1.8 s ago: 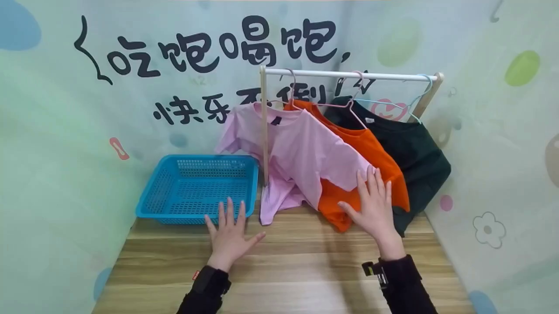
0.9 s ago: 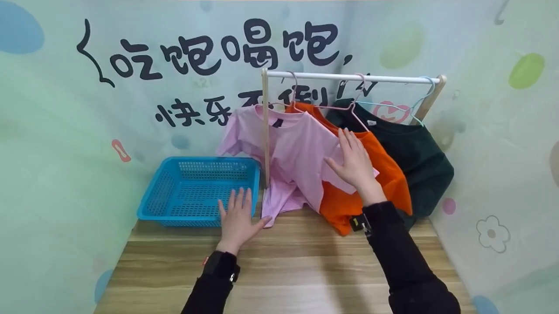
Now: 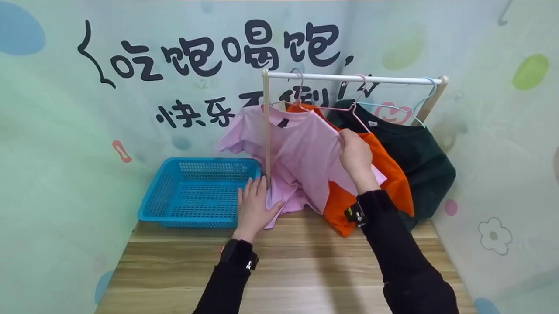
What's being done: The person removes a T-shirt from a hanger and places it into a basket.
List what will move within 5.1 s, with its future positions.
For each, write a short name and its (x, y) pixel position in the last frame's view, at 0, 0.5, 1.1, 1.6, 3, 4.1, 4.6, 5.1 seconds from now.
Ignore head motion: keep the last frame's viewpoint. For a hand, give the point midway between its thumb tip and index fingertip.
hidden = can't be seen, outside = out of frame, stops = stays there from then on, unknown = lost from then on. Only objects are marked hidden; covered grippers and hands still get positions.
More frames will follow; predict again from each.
pink T-shirt: (299, 155) (317, 159) (335, 180) (336, 201) (324, 215) (312, 222) stops
pink hanger: (300, 105) (326, 107) (348, 145) (337, 184) (336, 205) (332, 204) (321, 203) (295, 197)
left hand: (272, 183) (274, 180) (274, 178) (279, 181) (274, 202) (275, 196) (271, 203) (241, 203)
right hand: (336, 131) (369, 135) (393, 171) (388, 190) (344, 191) (342, 191) (329, 187) (346, 188)

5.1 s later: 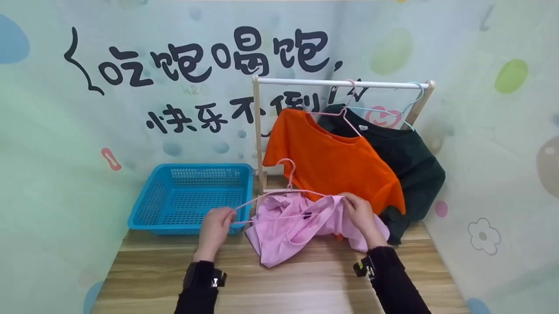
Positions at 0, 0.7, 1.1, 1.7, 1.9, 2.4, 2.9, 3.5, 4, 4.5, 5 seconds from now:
pink hanger: (288, 202) (278, 202) (291, 203) (319, 178) (334, 160) (333, 125) (314, 130) (308, 132) stops
left hand: (234, 210) (219, 212) (234, 210) (239, 207) (243, 210) (258, 214) (279, 220) (291, 233) (289, 238) (288, 240) (286, 228)
right hand: (338, 192) (352, 189) (347, 195) (385, 176) (400, 162) (395, 136) (366, 142) (355, 152) (350, 170) (334, 198) (331, 207)

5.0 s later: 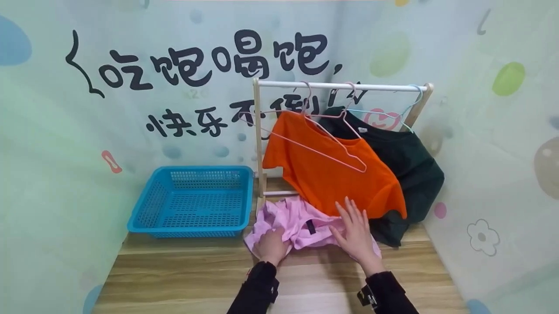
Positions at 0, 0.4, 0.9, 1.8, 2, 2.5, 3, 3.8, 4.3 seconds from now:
pink T-shirt: (301, 225) (305, 220) (286, 198) (208, 178) (210, 193) (201, 204) (202, 205) stops
orange T-shirt: (331, 167) (331, 167) (331, 167) (331, 167) (331, 167) (328, 173) (336, 174) (350, 167) (349, 185)
pink hanger: (341, 123) (341, 123) (341, 123) (341, 123) (341, 123) (341, 123) (341, 124) (355, 112) (357, 143)
left hand: (287, 231) (285, 205) (262, 165) (200, 153) (206, 173) (216, 196) (228, 199) (243, 202) (240, 207)
right hand: (331, 209) (336, 201) (358, 178) (376, 162) (376, 161) (378, 160) (386, 156) (407, 145) (404, 169)

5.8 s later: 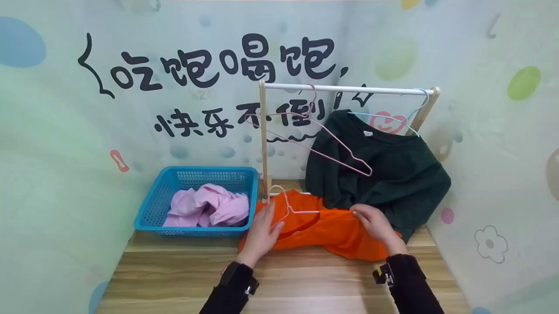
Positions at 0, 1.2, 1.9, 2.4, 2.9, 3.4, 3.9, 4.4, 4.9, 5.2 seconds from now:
orange T-shirt: (321, 227) (335, 221) (323, 226) (316, 229) stops
pink hanger: (293, 215) (286, 215) (294, 212) (296, 217) (303, 217) (323, 210) (356, 179) (395, 148) (398, 139) (383, 131)
left hand: (278, 205) (270, 205) (267, 203) (272, 205) (274, 211) (270, 219) (270, 215) (282, 210) (294, 213) (299, 219)
right hand: (349, 207) (374, 192) (362, 189) (335, 199) (351, 198) (387, 197) (423, 187) (453, 175) (451, 167) (436, 155)

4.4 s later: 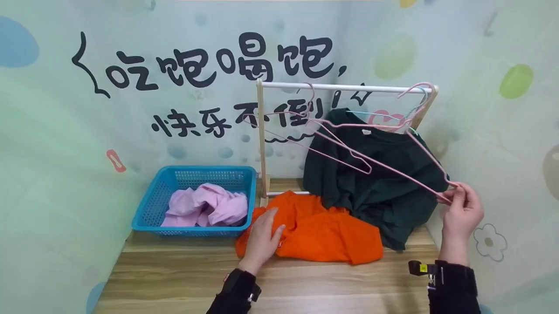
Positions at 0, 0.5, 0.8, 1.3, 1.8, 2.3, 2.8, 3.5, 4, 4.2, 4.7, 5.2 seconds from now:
orange T-shirt: (313, 230) (313, 230) (313, 230) (313, 230) (313, 230) (312, 235) (311, 236) (310, 234) (309, 229) (299, 214) (254, 175) (223, 172)
pink hanger: (393, 148) (396, 139) (382, 130) (370, 143) stops
left hand: (280, 210) (293, 214) (297, 219) (301, 230) (298, 237) (297, 237) (297, 242) (294, 227) (285, 198) (274, 183) (226, 147) (202, 143)
right hand: (451, 176) (449, 168) (435, 155) (424, 159) (428, 166) (408, 193) (378, 210) (360, 221) (371, 215) (380, 213) (413, 202) (425, 202)

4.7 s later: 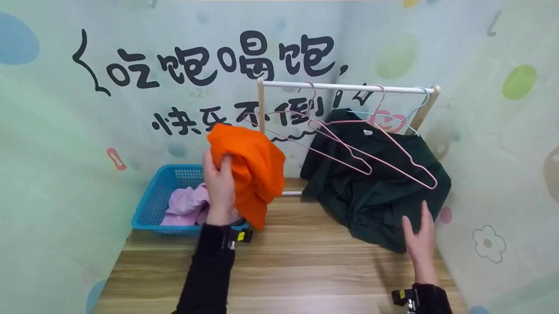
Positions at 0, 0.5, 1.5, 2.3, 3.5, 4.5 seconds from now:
orange T-shirt: (249, 170) (219, 167) (212, 195) (211, 197) stops
dark green T-shirt: (378, 177) (378, 177) (378, 177) (378, 177) (377, 182) (392, 185)
light blue hanger: (399, 119) (399, 119) (399, 119) (399, 119) (398, 123) (417, 121)
left hand: (225, 143) (201, 140) (215, 205) (220, 206) (232, 197) (250, 203)
right hand: (413, 203) (425, 203) (434, 184) (438, 174) (435, 170) (467, 169)

